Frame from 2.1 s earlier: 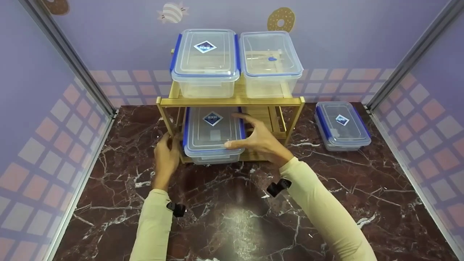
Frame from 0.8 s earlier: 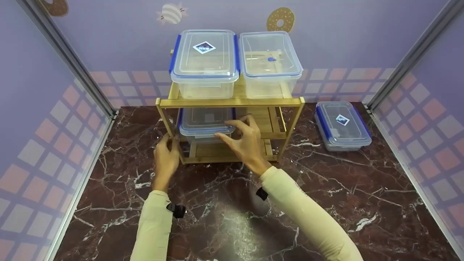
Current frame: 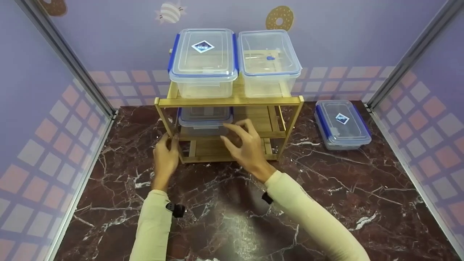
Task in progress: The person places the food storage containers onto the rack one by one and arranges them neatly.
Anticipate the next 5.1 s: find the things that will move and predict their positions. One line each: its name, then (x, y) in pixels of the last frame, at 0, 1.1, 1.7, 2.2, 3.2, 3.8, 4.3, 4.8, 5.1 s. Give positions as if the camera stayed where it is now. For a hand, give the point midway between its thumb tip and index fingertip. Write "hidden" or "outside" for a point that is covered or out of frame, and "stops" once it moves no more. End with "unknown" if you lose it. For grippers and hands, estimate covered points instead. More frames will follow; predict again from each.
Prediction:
clear lidded container with blue clips: (341, 125) (341, 125) (341, 125) (342, 125) (334, 129) (330, 134) (330, 134) (329, 134) (326, 134)
right hand: (221, 128) (324, 151) (350, 145) (351, 140) (329, 143) (345, 150) (355, 134) (349, 129) (343, 131)

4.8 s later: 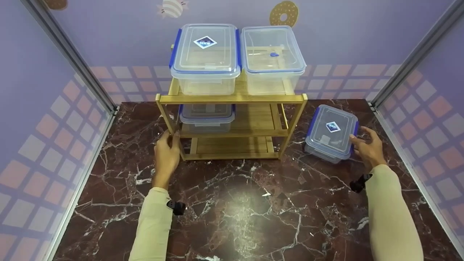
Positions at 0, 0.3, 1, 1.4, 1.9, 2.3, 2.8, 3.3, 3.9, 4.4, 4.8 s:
clear lidded container with blue clips: (331, 133) (328, 133) (326, 137) (327, 140) (332, 143) (339, 147) (335, 168) (315, 179) (283, 174) (267, 152) (265, 143)
right hand: (352, 128) (347, 130) (338, 137) (337, 140) (345, 144) (356, 150) (355, 171) (338, 178) (303, 168) (286, 145) (284, 138)

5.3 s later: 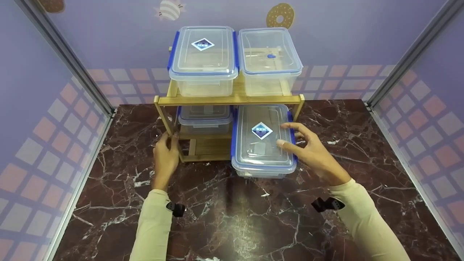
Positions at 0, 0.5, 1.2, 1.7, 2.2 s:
clear lidded container with blue clips: (262, 139) (264, 133) (263, 124) (262, 118) (261, 116)
right hand: (278, 133) (279, 138) (276, 133) (275, 124) (275, 122)

